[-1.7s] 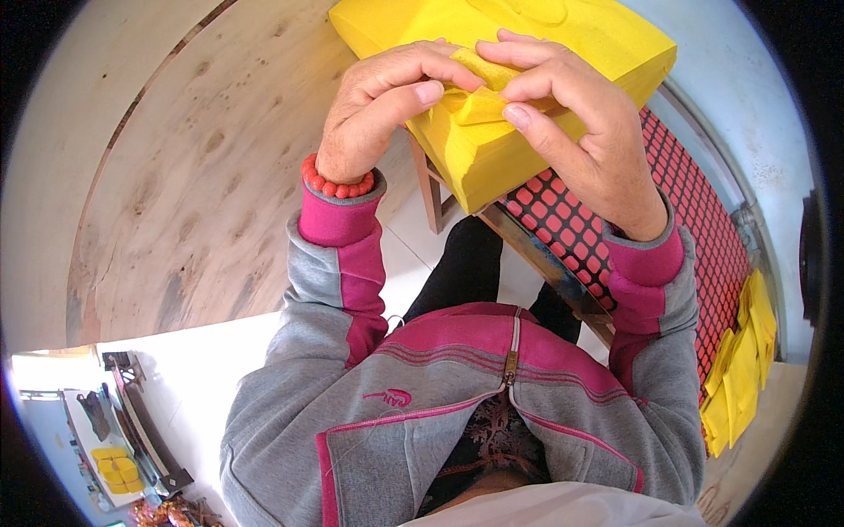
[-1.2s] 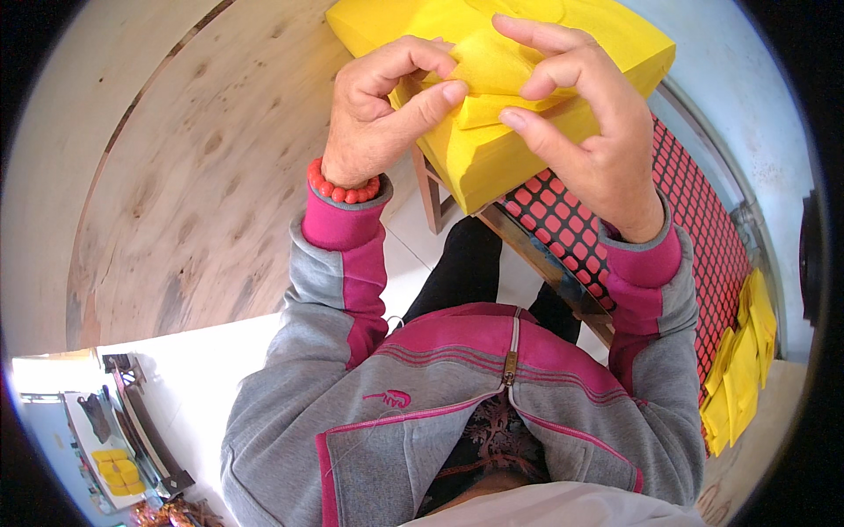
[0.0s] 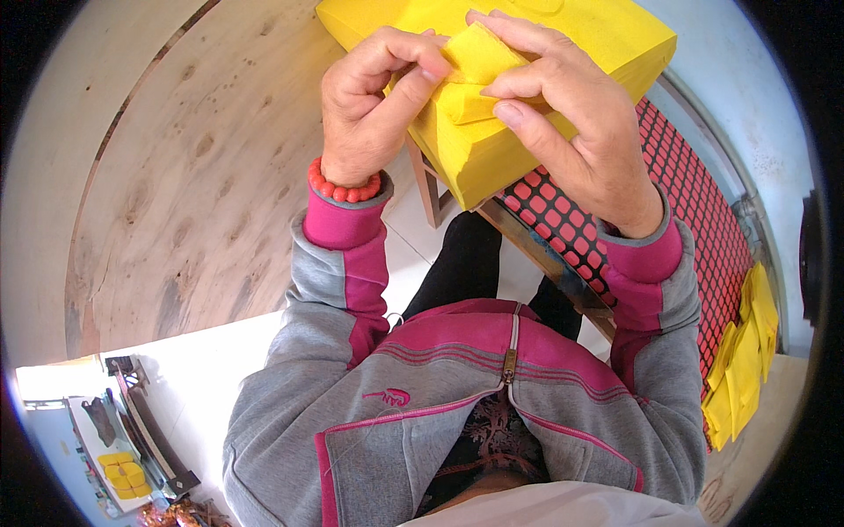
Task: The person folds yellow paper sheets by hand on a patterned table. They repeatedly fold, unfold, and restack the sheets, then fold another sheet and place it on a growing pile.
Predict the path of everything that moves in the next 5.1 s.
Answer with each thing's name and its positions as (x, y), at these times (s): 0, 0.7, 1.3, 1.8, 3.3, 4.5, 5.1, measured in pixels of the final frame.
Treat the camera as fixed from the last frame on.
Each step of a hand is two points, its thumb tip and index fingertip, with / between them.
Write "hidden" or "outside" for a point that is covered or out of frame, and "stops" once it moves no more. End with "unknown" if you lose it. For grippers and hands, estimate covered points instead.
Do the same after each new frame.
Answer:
stack of yellow sheets: (477, 71) (483, 74) (480, 75) (478, 75) (487, 73) (513, 79) (489, 69)
left hand: (432, 75)/(442, 68) (441, 79)/(436, 64) (419, 101)/(451, 82) (443, 95)/(447, 82) (424, 107)/(457, 85) (435, 98)/(474, 87) (420, 86)/(471, 84)
right hand: (499, 104)/(509, 84) (507, 112)/(525, 79) (506, 111)/(515, 91) (510, 101)/(513, 85) (523, 102)/(525, 82) (561, 267)/(569, 251) (535, 122)/(530, 91)

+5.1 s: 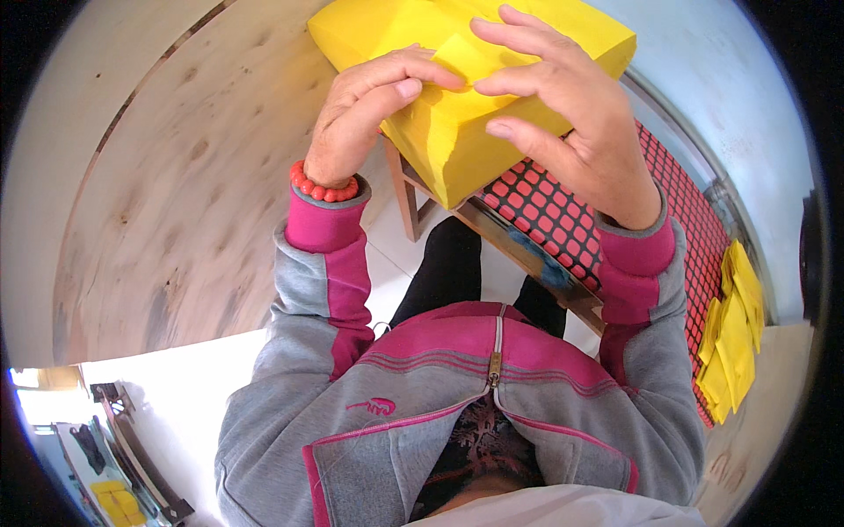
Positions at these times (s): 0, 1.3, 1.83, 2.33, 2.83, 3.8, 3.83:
left hand: (408, 88)/(452, 86) (428, 81)/(428, 72) (416, 97)/(437, 86) (412, 72)/(399, 59) (409, 110)/(439, 86) stops
right hand: (509, 115)/(504, 88) (484, 106)/(491, 78) (486, 104)/(487, 90) (486, 108)/(491, 80) (482, 111)/(489, 95) (476, 105)/(479, 91) (476, 104)/(479, 90)

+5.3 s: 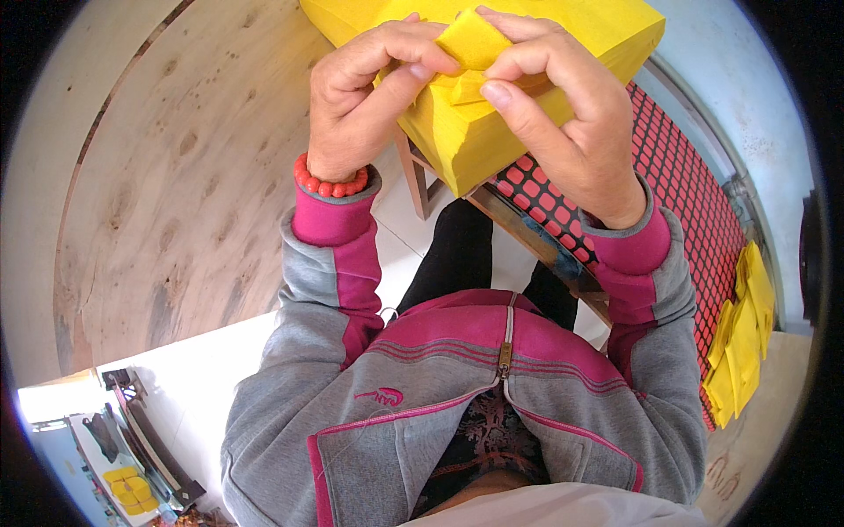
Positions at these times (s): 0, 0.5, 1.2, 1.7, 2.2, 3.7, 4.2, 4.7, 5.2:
stack of yellow sheets: (472, 59) (473, 60) (482, 118) (468, 130) (512, 71) (477, 54) stops
left hand: (417, 75)/(435, 69) (426, 88)/(447, 65) (391, 28)/(374, 21) (383, 26)/(404, 16) (390, 51)/(418, 50) (420, 78)/(440, 66) (434, 57)/(418, 45) (423, 55)/(433, 50) (427, 75)/(437, 65)
right hand: (492, 91)/(504, 75) (499, 80)/(505, 72) (611, 231)/(605, 216) (549, 246)/(556, 230) (553, 233)/(555, 227) (517, 78)/(522, 69) (509, 92)/(517, 67) (514, 87)/(515, 71) (514, 75)/(512, 66)

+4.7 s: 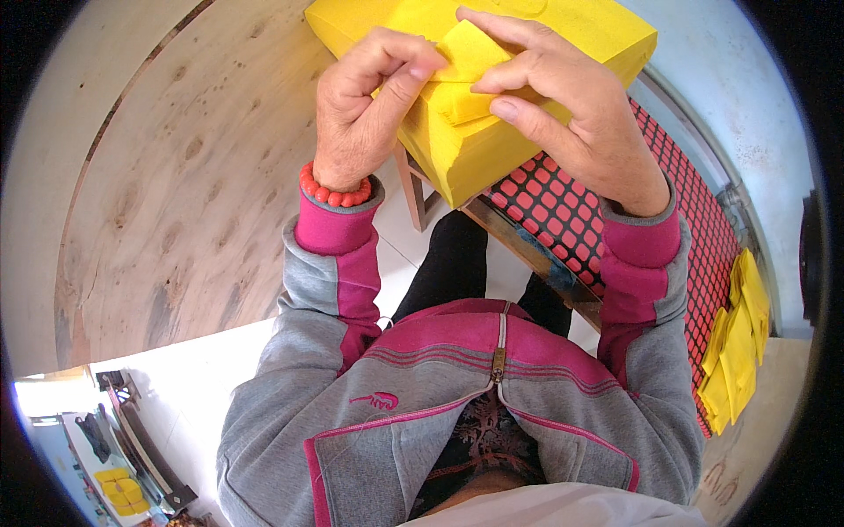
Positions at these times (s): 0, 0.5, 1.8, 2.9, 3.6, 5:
stack of yellow sheets: (467, 69) (467, 69) (479, 77) (477, 153) (496, 75) (468, 80)
left hand: (422, 71)/(432, 67) (426, 91)/(435, 81) (415, 83)/(444, 77) (410, 69)/(444, 52) (428, 82)/(456, 75) (418, 86)/(446, 84)
right hand: (507, 103)/(508, 88) (507, 92)/(506, 83) (512, 81)/(511, 69) (559, 244)/(565, 230) (549, 257)/(565, 239) (505, 99)/(497, 89)

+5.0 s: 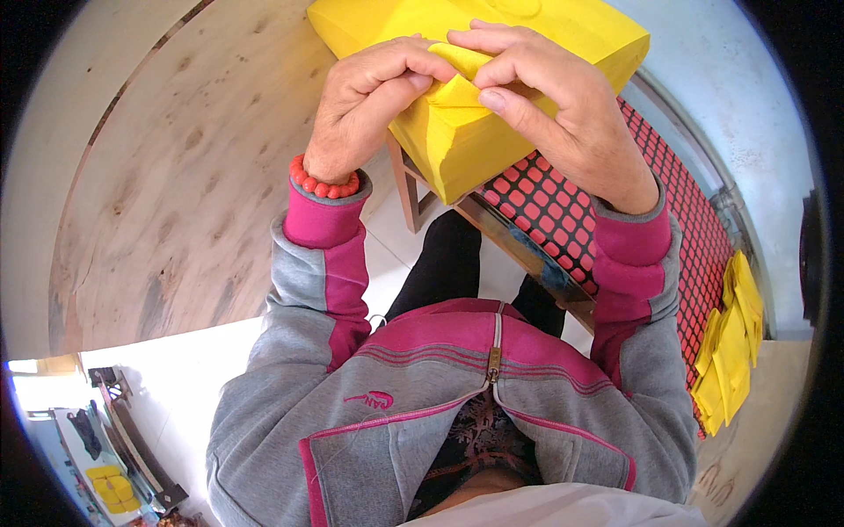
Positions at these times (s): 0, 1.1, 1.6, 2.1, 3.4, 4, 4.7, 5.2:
left hand: (414, 83)/(440, 81) (422, 65)/(414, 58) (427, 83)/(430, 74) (417, 70)/(428, 63) (412, 84)/(432, 75) (420, 66)/(410, 49) (421, 87)/(427, 75) (419, 66)/(413, 51)
right hand: (496, 94)/(489, 86) (488, 95)/(485, 81) (485, 81)/(490, 65) (474, 103)/(481, 77) (482, 99)/(490, 84) (484, 98)/(502, 77) (480, 101)/(492, 83) (481, 100)/(488, 76)

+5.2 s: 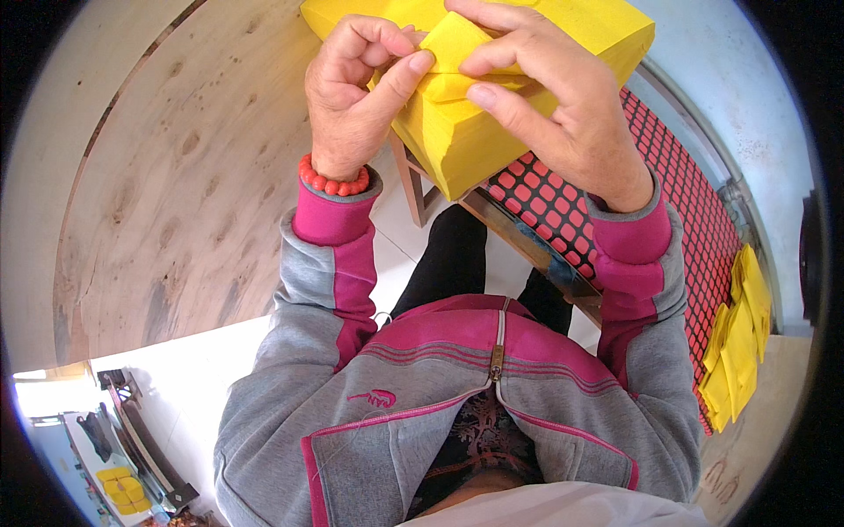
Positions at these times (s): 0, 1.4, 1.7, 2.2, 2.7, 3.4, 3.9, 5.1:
stack of yellow sheets: (452, 61) (454, 60) (457, 61) (456, 62) (456, 63) (456, 63) (486, 82) (500, 69)
left hand: (416, 60)/(409, 45) (415, 61)/(416, 53) (410, 90)/(427, 74) (420, 87)/(425, 76) (416, 85)/(426, 78) (419, 85)/(423, 78) (407, 52)/(405, 42) (416, 81)/(443, 72)
right hand: (482, 95)/(488, 69) (479, 95)/(486, 80) (478, 96)/(490, 80) (482, 92)/(492, 79) (486, 85)/(489, 75) (489, 78)/(494, 77) (549, 55)/(554, 34) (540, 241)/(555, 221)

